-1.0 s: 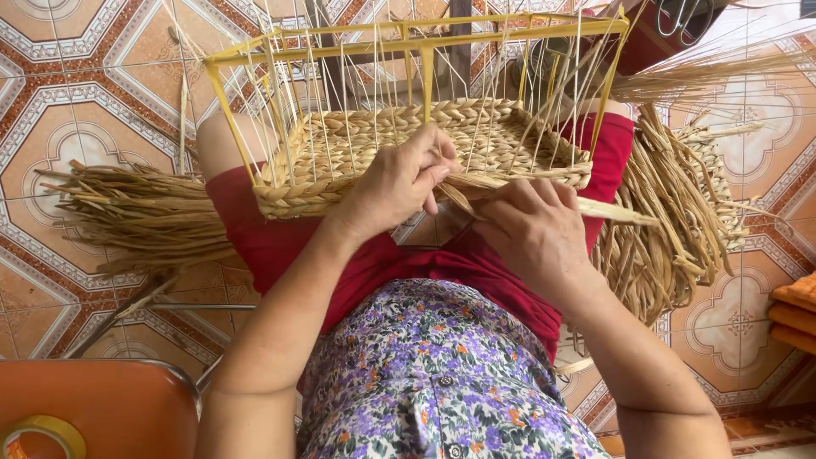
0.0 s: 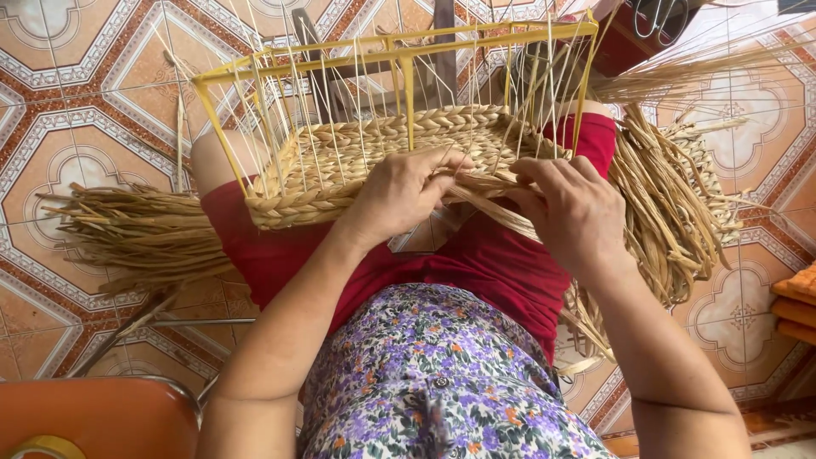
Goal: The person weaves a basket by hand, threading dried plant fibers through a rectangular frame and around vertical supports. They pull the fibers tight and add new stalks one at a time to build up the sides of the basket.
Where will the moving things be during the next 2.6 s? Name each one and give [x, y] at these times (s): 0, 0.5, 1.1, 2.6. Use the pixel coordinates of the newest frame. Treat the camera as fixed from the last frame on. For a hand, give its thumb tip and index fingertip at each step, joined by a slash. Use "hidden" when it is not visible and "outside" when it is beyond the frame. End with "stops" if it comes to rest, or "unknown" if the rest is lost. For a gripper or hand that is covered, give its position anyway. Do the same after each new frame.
dried fiber weaving strands: [491, 189] [488, 188] [521, 126] [513, 162]
left hand: [455, 179]/[465, 166] [445, 175]/[450, 141] [454, 183]/[454, 174] [486, 181]/[476, 178]
right hand: [510, 189]/[520, 168] [492, 225]/[505, 209] [479, 163]/[475, 139] [528, 176]/[520, 152]

